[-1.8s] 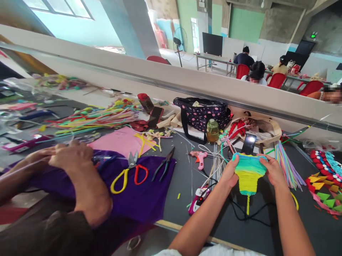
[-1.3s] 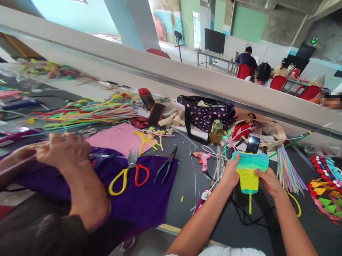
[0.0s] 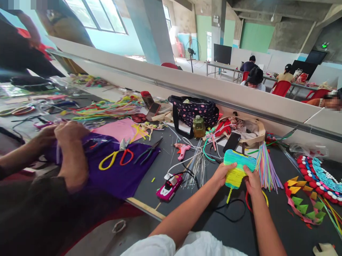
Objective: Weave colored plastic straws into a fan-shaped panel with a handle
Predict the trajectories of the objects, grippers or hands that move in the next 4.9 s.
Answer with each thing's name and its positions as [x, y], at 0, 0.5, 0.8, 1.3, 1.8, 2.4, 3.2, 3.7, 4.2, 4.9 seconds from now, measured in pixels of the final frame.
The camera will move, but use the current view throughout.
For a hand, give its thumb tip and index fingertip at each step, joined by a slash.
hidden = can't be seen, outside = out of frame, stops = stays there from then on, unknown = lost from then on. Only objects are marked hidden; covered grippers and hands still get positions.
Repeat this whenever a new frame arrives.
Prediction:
teal and yellow woven fan panel: [237, 168] [229, 168] [227, 168] [226, 171] [224, 172] [224, 174] [224, 174] [225, 174] [234, 166] [231, 161]
left hand: [238, 165]/[238, 163] [227, 160]/[228, 161] [224, 160]/[226, 161] [223, 157]/[225, 159] [222, 158]/[225, 159] [221, 158]/[225, 160] [223, 161]/[226, 161] [224, 160]/[227, 161] [224, 182]/[226, 182] [225, 178]/[227, 177]
right hand: [243, 168]/[243, 160] [237, 162]/[238, 158] [235, 161]/[236, 159] [238, 161]/[238, 162] [238, 163]/[237, 163] [234, 165]/[236, 164] [232, 167]/[232, 165] [231, 165]/[233, 167] [242, 156]/[243, 157] [232, 164]/[232, 163]

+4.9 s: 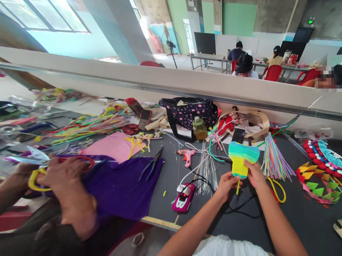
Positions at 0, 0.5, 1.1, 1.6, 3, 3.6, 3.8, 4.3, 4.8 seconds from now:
teal and yellow woven fan panel: [242, 158] [242, 160] [238, 164] [238, 165] [235, 156] [238, 152] [239, 152] [241, 161] [240, 155]
left hand: [241, 176]/[241, 175] [241, 179]/[242, 177] [234, 166]/[235, 163] [236, 166]/[234, 163] [231, 157]/[233, 156] [235, 164]/[239, 160] [237, 166]/[240, 162] [239, 177]/[242, 171] [243, 176]/[242, 162]
right hand: [245, 161]/[243, 159] [242, 160]/[242, 158] [239, 165]/[238, 160] [239, 164]/[239, 161] [238, 170]/[236, 169] [236, 172]/[236, 170] [237, 172]/[237, 172] [249, 167]/[249, 169] [243, 170]/[244, 159]

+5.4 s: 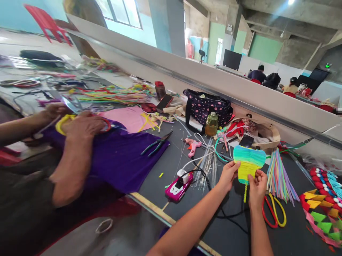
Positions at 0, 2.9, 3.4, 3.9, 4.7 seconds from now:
teal and yellow woven fan panel: [248, 163] [241, 153] [244, 156] [248, 157] [253, 160]
left hand: [242, 162]/[243, 162] [238, 160]/[240, 159] [241, 163]/[243, 163] [246, 171]/[246, 172] [249, 175]/[250, 176]

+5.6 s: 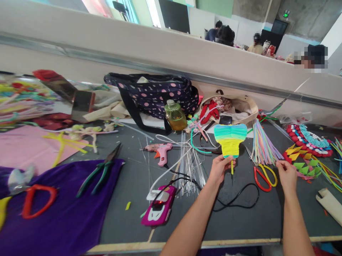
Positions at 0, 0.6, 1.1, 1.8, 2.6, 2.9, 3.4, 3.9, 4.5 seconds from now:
right hand: [278, 162]/[277, 163] [274, 157]/[272, 158] [271, 153]/[269, 154] [269, 154]/[269, 153] [253, 154]/[252, 152] [261, 152]/[258, 150] [261, 156]/[263, 156] [264, 156]/[264, 157] [266, 157]/[266, 160]

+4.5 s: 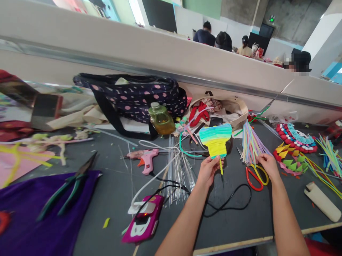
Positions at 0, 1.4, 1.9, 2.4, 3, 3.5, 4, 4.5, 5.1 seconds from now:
teal and yellow woven fan panel: [216, 139] [217, 140] [217, 140] [216, 140] [216, 140] [216, 141] [216, 141] [220, 145] [222, 147]
pale yellow-green straw: hidden hidden hidden hidden [256, 158] [285, 165] [263, 200] [244, 199] [244, 201]
right hand: [257, 157]/[257, 160] [254, 152]/[253, 154] [257, 154]/[256, 153] [254, 155]/[252, 157] [257, 160]/[257, 161] [289, 172]/[290, 168] [252, 164]/[250, 157] [223, 163]/[226, 166] [223, 164]/[227, 169]

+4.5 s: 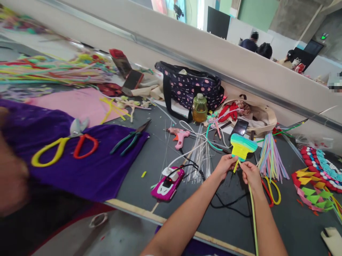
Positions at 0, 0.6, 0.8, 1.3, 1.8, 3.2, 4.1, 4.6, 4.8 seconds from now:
teal and yellow woven fan panel: [242, 146] [243, 149] [243, 149] [245, 146] [243, 147] [231, 136] [232, 136] [235, 139] [235, 140]
pale yellow-green straw: [253, 206] [252, 209] [253, 209] [256, 209] [257, 209] [235, 204] [261, 186] [267, 177] [264, 175]
left hand: [240, 157]/[240, 160] [242, 161]/[240, 164] [242, 162]/[241, 163] [242, 164]/[242, 163] [242, 167]/[242, 165] [242, 160]/[241, 156] [240, 157]/[239, 152] [240, 161]/[241, 154] [239, 162]/[241, 155]
right hand: [241, 164]/[242, 168] [240, 164]/[242, 171] [241, 164]/[243, 171] [244, 165]/[245, 172] [245, 167]/[246, 172] [240, 163]/[239, 168] [243, 164]/[241, 167] [249, 161]/[246, 164] [248, 162]/[247, 166]

